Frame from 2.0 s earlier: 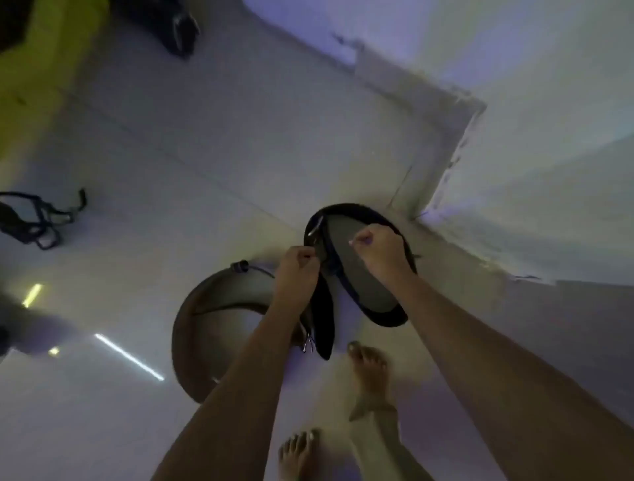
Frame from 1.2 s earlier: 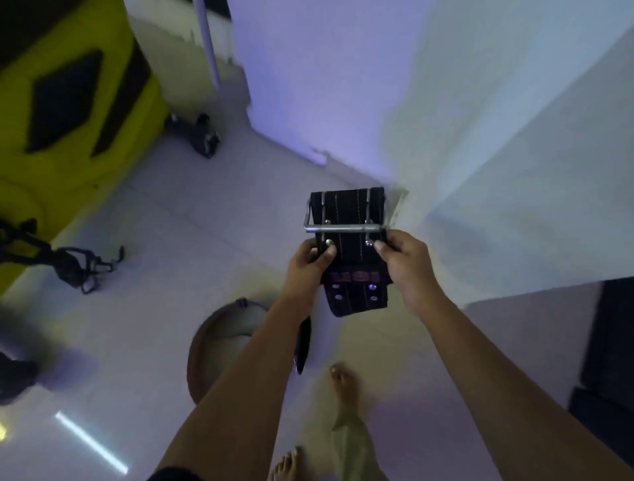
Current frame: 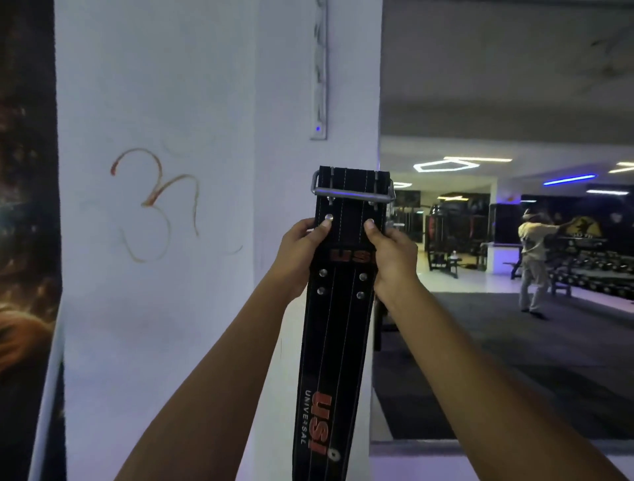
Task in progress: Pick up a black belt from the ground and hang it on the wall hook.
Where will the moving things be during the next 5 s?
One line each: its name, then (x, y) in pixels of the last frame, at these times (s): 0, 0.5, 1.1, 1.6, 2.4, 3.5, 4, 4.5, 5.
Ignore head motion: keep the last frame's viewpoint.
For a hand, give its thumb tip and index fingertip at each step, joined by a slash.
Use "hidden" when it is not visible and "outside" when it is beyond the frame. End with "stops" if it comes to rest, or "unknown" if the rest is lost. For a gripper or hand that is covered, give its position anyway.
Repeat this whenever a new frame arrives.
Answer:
black USI weightlifting belt: (335, 347) (350, 332) (347, 322) (353, 309) (363, 328) (364, 327) (365, 323) (363, 347) (348, 350)
left hand: (329, 221)/(333, 221) (325, 184)/(330, 185) (334, 252)/(340, 251) (338, 323)/(342, 314) (353, 296)/(359, 295) (366, 179)/(352, 173) (352, 172)/(339, 169) (358, 199)/(348, 192) (350, 199)/(343, 197)
right hand: (364, 221)/(362, 231) (355, 207)/(362, 201) (363, 176)/(370, 168) (369, 166)/(378, 157) (388, 174)/(394, 165) (389, 333)/(388, 312) (385, 362)/(385, 332) (391, 234)/(391, 235) (380, 162)/(394, 153)

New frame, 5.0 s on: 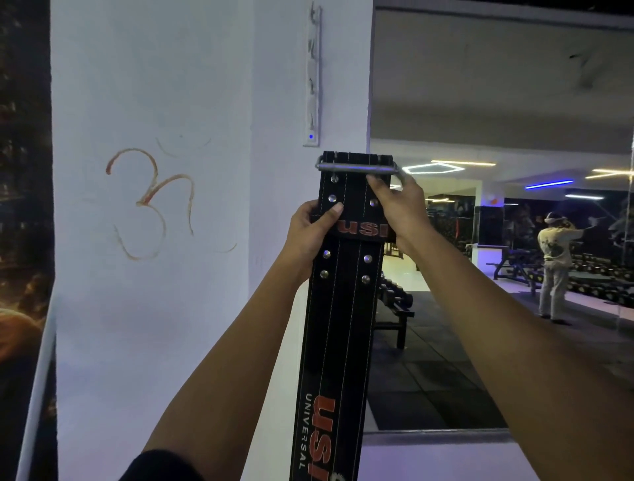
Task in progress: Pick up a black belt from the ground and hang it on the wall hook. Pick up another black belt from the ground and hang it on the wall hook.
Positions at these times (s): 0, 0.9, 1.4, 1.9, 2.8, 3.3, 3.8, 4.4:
black USI weightlifting belt: (337, 342) (333, 301) (327, 265) (317, 255) (312, 290) (309, 316) stops
left hand: (340, 204)/(334, 203) (307, 164)/(312, 160) (296, 123)/(309, 135) (288, 105)/(299, 117) (286, 182)/(296, 185) (285, 303)/(289, 301) outside outside
right hand: (367, 172)/(379, 164) (346, 164)/(339, 168) (347, 130)/(338, 146) (333, 115)/(332, 116) (334, 183)/(328, 187) (326, 299)/(328, 297) outside outside

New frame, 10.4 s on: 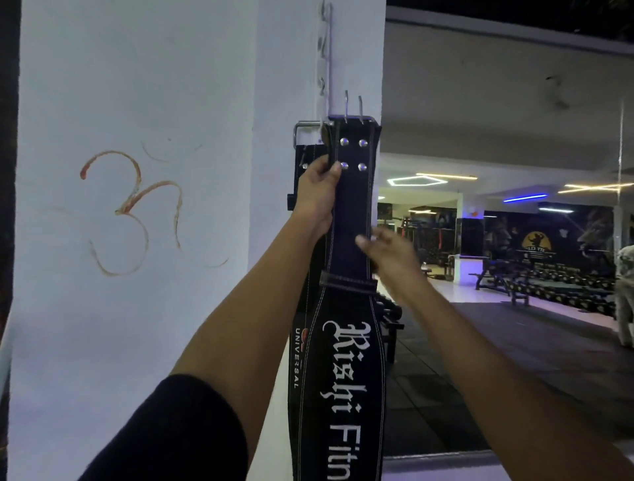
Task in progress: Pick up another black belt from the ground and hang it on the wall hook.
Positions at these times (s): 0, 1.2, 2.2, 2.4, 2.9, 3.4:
black Rishi Fitness belt: (345, 357) (347, 363) (325, 369) (323, 362) (321, 279) (323, 245)
left hand: (337, 167)/(345, 161) (327, 158)/(334, 149) (309, 147)/(319, 158) (303, 139)/(311, 144) (304, 89)/(311, 101) (306, 89)/(303, 95)
right hand: (357, 238)/(362, 228) (363, 300)/(363, 291) (343, 145)/(345, 148) (338, 137)/(335, 144) (335, 90)/(344, 98) (331, 90)/(341, 89)

